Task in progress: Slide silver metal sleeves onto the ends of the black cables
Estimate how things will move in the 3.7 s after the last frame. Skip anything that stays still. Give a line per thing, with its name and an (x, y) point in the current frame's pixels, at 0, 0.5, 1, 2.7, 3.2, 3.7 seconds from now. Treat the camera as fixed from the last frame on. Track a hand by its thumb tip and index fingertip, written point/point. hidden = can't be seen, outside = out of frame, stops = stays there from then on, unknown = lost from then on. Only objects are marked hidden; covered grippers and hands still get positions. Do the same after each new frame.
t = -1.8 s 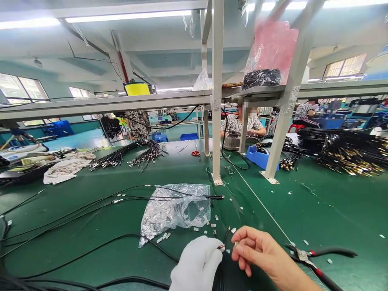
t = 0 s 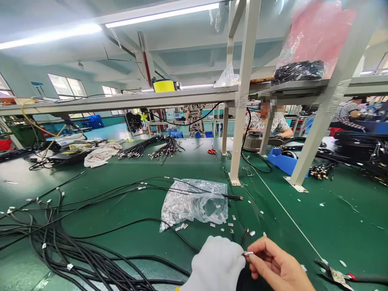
black cable: (149, 219) (149, 222) (147, 226) hidden (129, 194) (142, 176)
left hand: (232, 256)/(235, 259) (235, 258)/(238, 265) (242, 266)/(243, 239) (172, 249)/(167, 249) (128, 204)/(128, 203) (135, 179)/(137, 184)

